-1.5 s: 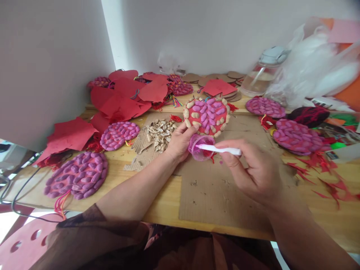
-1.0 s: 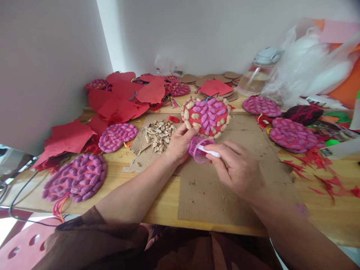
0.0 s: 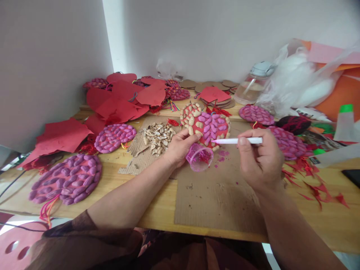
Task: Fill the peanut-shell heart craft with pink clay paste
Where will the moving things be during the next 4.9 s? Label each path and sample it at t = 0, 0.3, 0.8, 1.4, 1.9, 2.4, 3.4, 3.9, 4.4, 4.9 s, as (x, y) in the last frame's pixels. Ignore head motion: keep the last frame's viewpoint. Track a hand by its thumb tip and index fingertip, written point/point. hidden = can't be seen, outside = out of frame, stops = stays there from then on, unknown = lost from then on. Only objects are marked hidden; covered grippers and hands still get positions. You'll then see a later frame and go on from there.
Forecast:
round red craft with pink and plain peanut shells: (210, 129) (213, 132) (213, 133) (214, 133) (213, 132) (213, 132) (213, 133) (208, 128) (207, 122) (207, 121)
small clear cup of pink paste: (200, 157) (203, 161) (204, 163) (204, 164) (203, 162) (203, 161) (203, 162) (198, 155) stops
white brush pen: (237, 141) (232, 144) (232, 144) (229, 146) (227, 148) (229, 148) (229, 147) (226, 146) (229, 145) (233, 145)
left hand: (205, 134)/(200, 133) (209, 138)/(204, 139) (210, 138)/(207, 137) (213, 140)/(209, 142) (209, 137)/(206, 138) (210, 137)/(204, 138) (210, 139)/(206, 139) (203, 133)/(198, 132) stops
right hand: (243, 137)/(240, 137) (232, 144)/(232, 142) (232, 143)/(231, 143) (230, 146)/(228, 145) (227, 148)/(226, 148) (229, 148)/(228, 147) (228, 147)/(228, 147) (228, 148)/(226, 147) (230, 146)/(230, 145) (230, 143)/(235, 144)

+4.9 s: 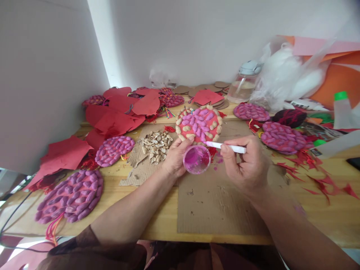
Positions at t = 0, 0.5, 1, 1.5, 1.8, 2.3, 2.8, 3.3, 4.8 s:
white brush pen: (226, 147) (228, 145) (231, 142) (230, 143) (224, 146) (225, 147) (226, 144) (230, 143) (226, 144)
right hand: (223, 145)/(228, 146) (229, 143)/(230, 145) (231, 142)/(231, 142) (229, 144)/(228, 144) (226, 147)/(225, 147) (224, 148)/(225, 150) (228, 144)/(227, 145) (231, 143)/(231, 144) (228, 144)/(228, 144)

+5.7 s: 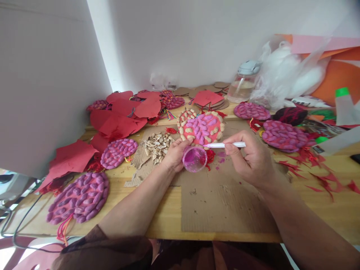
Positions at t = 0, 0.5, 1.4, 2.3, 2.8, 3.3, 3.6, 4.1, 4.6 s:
round red craft with pink and plain peanut shells: (202, 130) (204, 129) (201, 122) (203, 128) (204, 130) (206, 131) (205, 129) (207, 129) (198, 127)
white brush pen: (226, 145) (229, 143) (226, 146) (224, 147) (223, 146) (228, 145) (225, 148) (229, 146) (237, 141)
right hand: (228, 144)/(228, 146) (230, 142)/(228, 144) (222, 145)/(223, 145) (223, 145)/(223, 146) (222, 144)/(222, 148) (227, 142)/(226, 145) (223, 146)/(224, 151) (228, 145)/(227, 148) (236, 142)/(235, 141)

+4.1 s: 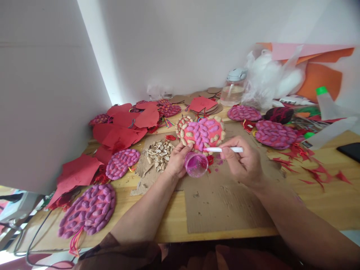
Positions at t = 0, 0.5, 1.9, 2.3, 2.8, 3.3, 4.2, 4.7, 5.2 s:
round red craft with pink and plain peanut shells: (202, 134) (194, 133) (196, 133) (197, 135) (197, 133) (200, 133) (195, 136) (198, 138) (200, 138)
white brush pen: (224, 149) (230, 144) (199, 164) (200, 164) (206, 160) (201, 165) (212, 155) (227, 141) (222, 145)
right hand: (222, 148)/(222, 151) (229, 145)/(229, 144) (203, 166)/(199, 163) (203, 166)/(199, 165) (206, 164)/(201, 161) (204, 166)/(198, 165) (217, 153)/(213, 154) (232, 137)/(229, 138) (223, 145)/(221, 143)

